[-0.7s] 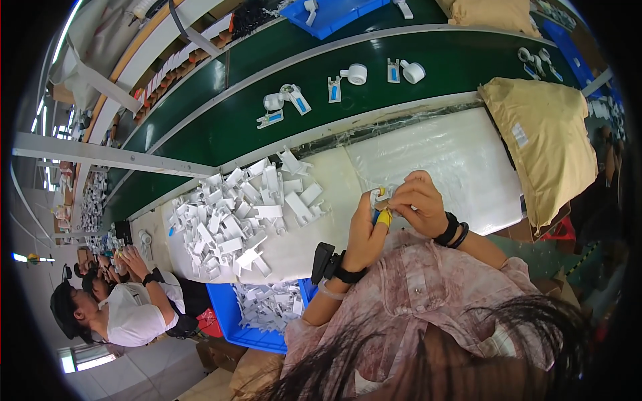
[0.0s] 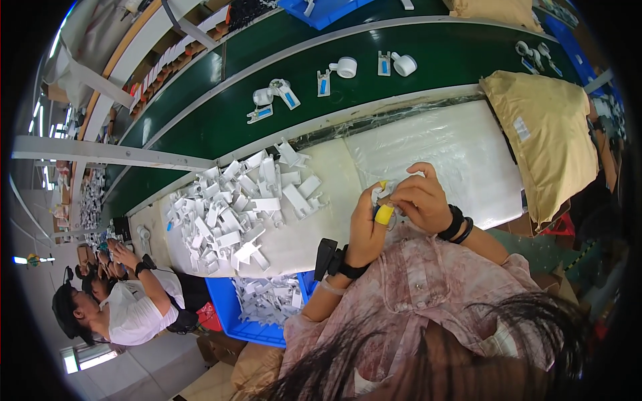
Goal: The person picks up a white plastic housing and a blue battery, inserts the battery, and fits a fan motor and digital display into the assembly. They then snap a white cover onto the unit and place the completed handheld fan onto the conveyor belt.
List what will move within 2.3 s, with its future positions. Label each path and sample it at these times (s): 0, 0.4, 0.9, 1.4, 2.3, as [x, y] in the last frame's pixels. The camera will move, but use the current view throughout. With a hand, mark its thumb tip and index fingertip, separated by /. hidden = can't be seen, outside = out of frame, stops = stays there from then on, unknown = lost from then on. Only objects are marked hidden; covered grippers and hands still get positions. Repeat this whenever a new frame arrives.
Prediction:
white handheld fan assembly with blue battery: [388, 202] [389, 203] [386, 187] [448, 75] [415, 43]
white handheld fan assembly with blue battery: [262, 106] [262, 106] [262, 106] [262, 106] [338, 171]
left hand: [385, 206]/[380, 184] [384, 204]/[384, 186] [372, 189]/[374, 171] [253, 138]/[236, 131] [342, 159]/[337, 152]
right hand: [397, 200]/[396, 198] [399, 201]/[398, 199] [398, 185]/[397, 181] [456, 71]/[456, 69] [362, 162]/[353, 147]

